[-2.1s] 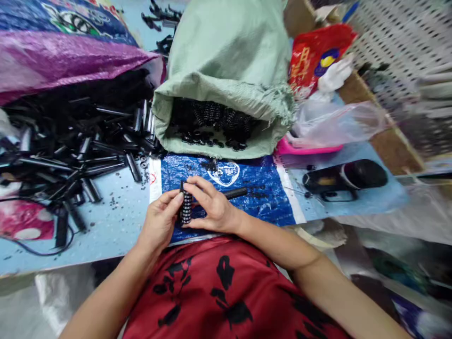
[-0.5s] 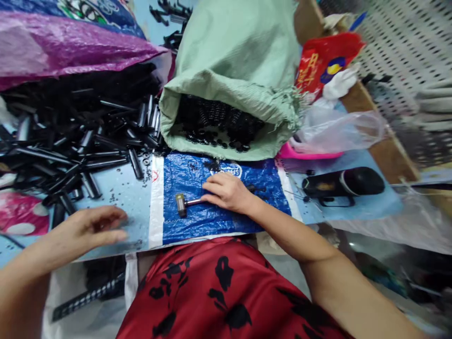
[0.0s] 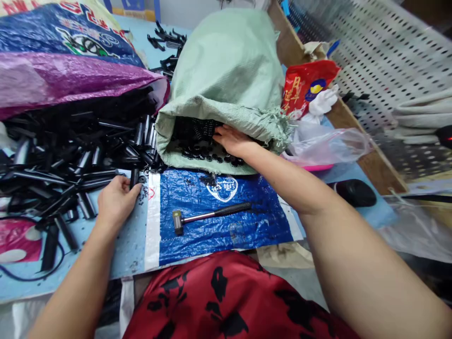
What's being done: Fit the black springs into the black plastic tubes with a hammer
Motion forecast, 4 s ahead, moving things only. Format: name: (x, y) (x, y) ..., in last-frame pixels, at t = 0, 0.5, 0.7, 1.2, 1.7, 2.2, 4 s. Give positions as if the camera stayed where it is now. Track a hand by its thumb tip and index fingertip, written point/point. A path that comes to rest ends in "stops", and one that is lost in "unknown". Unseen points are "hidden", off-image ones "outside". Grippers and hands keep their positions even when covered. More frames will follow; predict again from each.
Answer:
black plastic tube: (135, 178) (138, 198) (154, 203) (181, 204) (179, 209) (184, 215) hidden
black coil spring: hidden (213, 168) (206, 193) (198, 206) (192, 219) (188, 221) hidden
left hand: (141, 185)/(131, 190) (139, 202)/(132, 196) (150, 208)/(143, 203) (194, 209)/(183, 200) (177, 204)/(183, 221) (190, 212)/(186, 208) (121, 260)/(119, 253)
right hand: (218, 141)/(215, 142) (211, 163)/(205, 157) (207, 171)/(194, 183) (202, 185)/(186, 190) (187, 247)/(191, 197) (183, 243)/(190, 200) (216, 148)/(222, 150)

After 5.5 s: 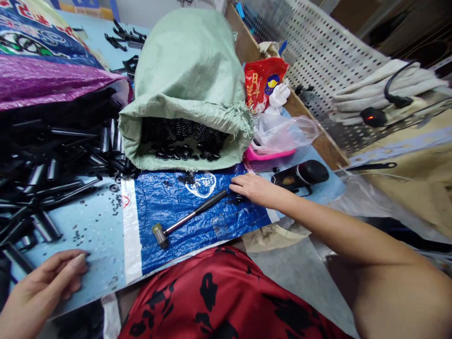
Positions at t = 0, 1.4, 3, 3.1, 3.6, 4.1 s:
small metal hammer with black grip: (194, 213) (194, 213) (194, 213) (194, 213) (190, 216) (166, 236)
black plastic tube: hidden (50, 244) (152, 221) (152, 226) (136, 224) (139, 222)
left hand: (86, 254)/(88, 255) (65, 234)/(61, 243) (149, 218)/(155, 216) (152, 221)/(158, 219) (144, 226)/(137, 222) (150, 227)/(133, 228)
right hand: (240, 189)/(232, 188) (169, 148)/(166, 145) (158, 254)/(150, 211) (158, 257)/(150, 211) (183, 219)/(183, 215) (154, 240)/(157, 233)

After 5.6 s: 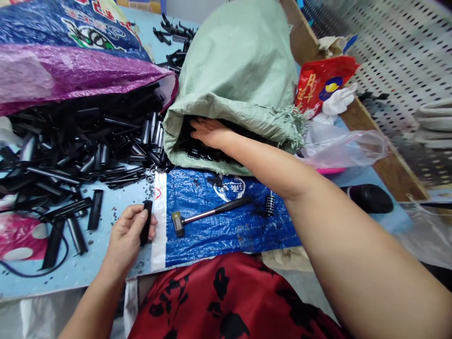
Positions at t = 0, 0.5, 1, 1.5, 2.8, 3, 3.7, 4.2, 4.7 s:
small metal hammer with black grip: (210, 213) (210, 213) (210, 213) (210, 213) (210, 213) (217, 216) (194, 231) (215, 220) (215, 218)
black plastic tube: (145, 222) (152, 226) (182, 207) (180, 218) (185, 215) (166, 204) (171, 210) (84, 304) hidden
black coil spring: hidden (216, 171) (202, 204) (190, 220) (187, 217) hidden hidden hidden hidden
left hand: (151, 211)/(147, 212) (159, 214)/(155, 213) (201, 208)/(191, 204) (185, 209)/(187, 222) (187, 213)/(183, 203) (172, 204)/(169, 197) (181, 215)/(168, 209) (119, 247)/(112, 241) (105, 210)/(100, 218)
right hand: (197, 135)/(194, 136) (214, 154)/(208, 159) (203, 179)/(188, 186) (191, 245)/(186, 204) (193, 241)/(194, 201) (208, 217)/(210, 212) (191, 237)/(191, 228) (200, 217)/(199, 208) (177, 131)/(186, 133)

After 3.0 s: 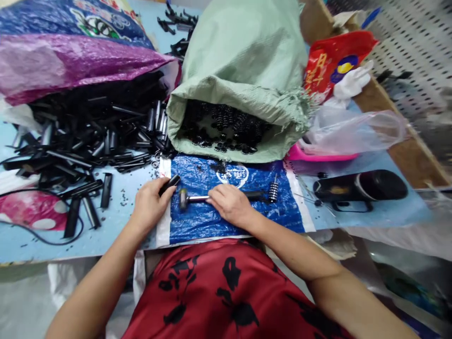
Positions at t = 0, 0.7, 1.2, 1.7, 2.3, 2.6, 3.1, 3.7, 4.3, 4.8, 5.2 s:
small metal hammer with black grip: (218, 198) (195, 209) (216, 202) (216, 201) (216, 201) (216, 201) (216, 201) (216, 201) (216, 201) (220, 186) (198, 210)
black plastic tube: (169, 185) (175, 191) (98, 264) hidden hidden hidden hidden hidden hidden hidden hidden
black plastic tube: (106, 190) (106, 190) (106, 190) (107, 181) (129, 195) (157, 196) (174, 189) (178, 194) (189, 198) (174, 190) (174, 191)
black coil spring: hidden hidden hidden hidden (205, 139) (198, 172) (199, 183) (191, 201) (193, 204) hidden hidden
left hand: (175, 186)/(172, 180) (183, 197)/(171, 191) (127, 221)/(121, 216) (114, 189)/(110, 196) (139, 184)/(132, 186) (166, 185)/(162, 185) (190, 185)/(183, 183) (173, 184)/(184, 189) (192, 191)/(191, 190) (180, 196)/(172, 192) (182, 198)/(169, 194)
right hand: (210, 199)/(211, 195) (192, 213)/(192, 206) (201, 198)/(201, 190) (180, 117)/(190, 120) (204, 147)/(203, 136) (191, 156)/(187, 166) (197, 161)/(185, 169) (188, 225)/(189, 178) (192, 229)/(192, 182) (216, 192)/(212, 187) (194, 212)/(191, 204)

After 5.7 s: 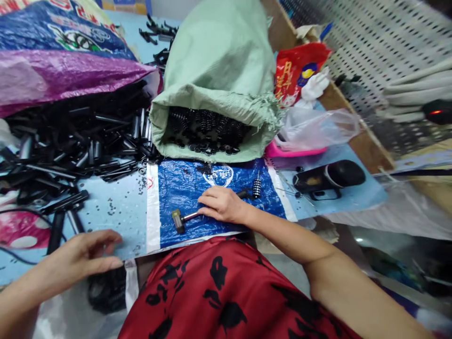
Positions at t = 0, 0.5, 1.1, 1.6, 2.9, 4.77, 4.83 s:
green woven sack: (218, 80) (224, 78) (224, 72) (220, 71) (218, 68) (219, 74) (220, 72)
left hand: (121, 257)/(122, 243) (182, 149)/(180, 156) (182, 133)/(180, 121) (183, 129)/(182, 126) (185, 130)/(178, 126) unknown
right hand: (197, 211)/(198, 201) (218, 149)/(216, 146) (211, 146)/(211, 141) (209, 135)/(208, 128) (250, 20)/(244, 45) (231, 161)/(230, 164) (231, 160)/(231, 163)

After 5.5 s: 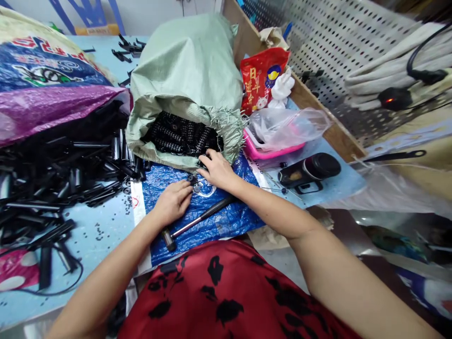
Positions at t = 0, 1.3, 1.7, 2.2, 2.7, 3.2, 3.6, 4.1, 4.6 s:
green woven sack: (187, 92) (186, 90) (189, 89) (190, 89) (189, 91) (190, 101) stops
black coil spring: hidden hidden hidden hidden hidden hidden (196, 158) (203, 184) (211, 206)
left hand: (190, 193)/(194, 187) (191, 154)/(192, 153) (189, 159)/(190, 161) (191, 164)/(191, 166) (193, 178)/(189, 172) (177, 188)/(178, 182) (161, 217)/(163, 213) (186, 206)/(186, 205) (198, 237)/(200, 233)
right hand: (198, 169)/(199, 158) (199, 180)/(199, 167) (207, 170)/(207, 167) (219, 166)/(220, 163) (214, 167)/(216, 166) (200, 147)/(199, 150) (196, 163)/(196, 160) (208, 187)/(209, 189) (212, 200)/(205, 199)

